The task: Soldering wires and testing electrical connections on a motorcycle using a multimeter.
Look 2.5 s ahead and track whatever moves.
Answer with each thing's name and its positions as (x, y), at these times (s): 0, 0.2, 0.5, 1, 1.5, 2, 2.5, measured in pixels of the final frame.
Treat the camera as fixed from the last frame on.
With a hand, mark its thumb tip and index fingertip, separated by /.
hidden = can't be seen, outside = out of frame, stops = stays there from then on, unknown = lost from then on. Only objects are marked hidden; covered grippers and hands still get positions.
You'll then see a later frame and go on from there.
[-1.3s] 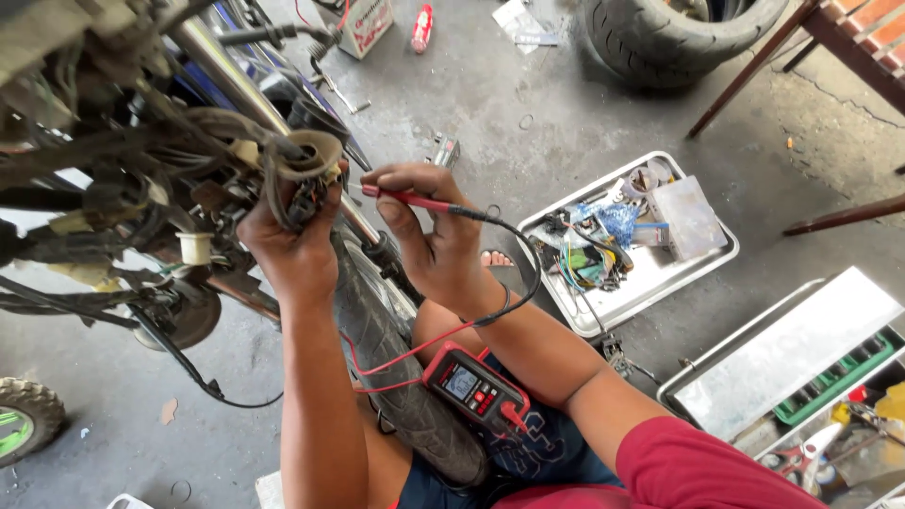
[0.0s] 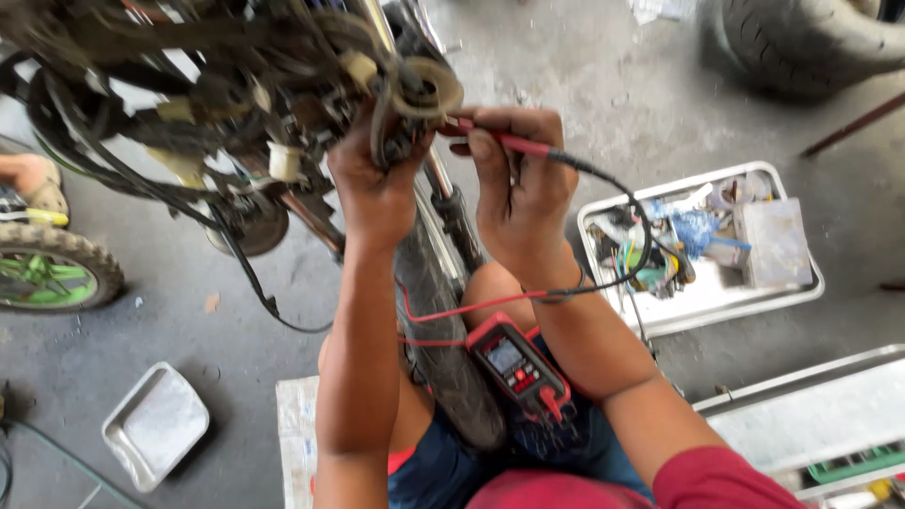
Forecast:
red multimeter test probe: (512, 143) (506, 139) (505, 134) (504, 127) (521, 139) (540, 153) (538, 146)
headlight socket with round rubber boot: (417, 96) (405, 127) (396, 146) (402, 139) (397, 146) (430, 74) (437, 76)
left hand: (431, 126)/(422, 96) (427, 126)/(401, 137) (427, 125)/(396, 153) (432, 124)/(409, 151) (430, 123)/(414, 148) (456, 136)/(428, 93) (360, 284)/(333, 244)
right hand: (482, 134)/(485, 117) (473, 134)/(482, 121) (468, 135)/(474, 130) (469, 125)/(479, 126) (473, 120)/(491, 136) (512, 138)/(502, 112) (478, 127)/(501, 103)

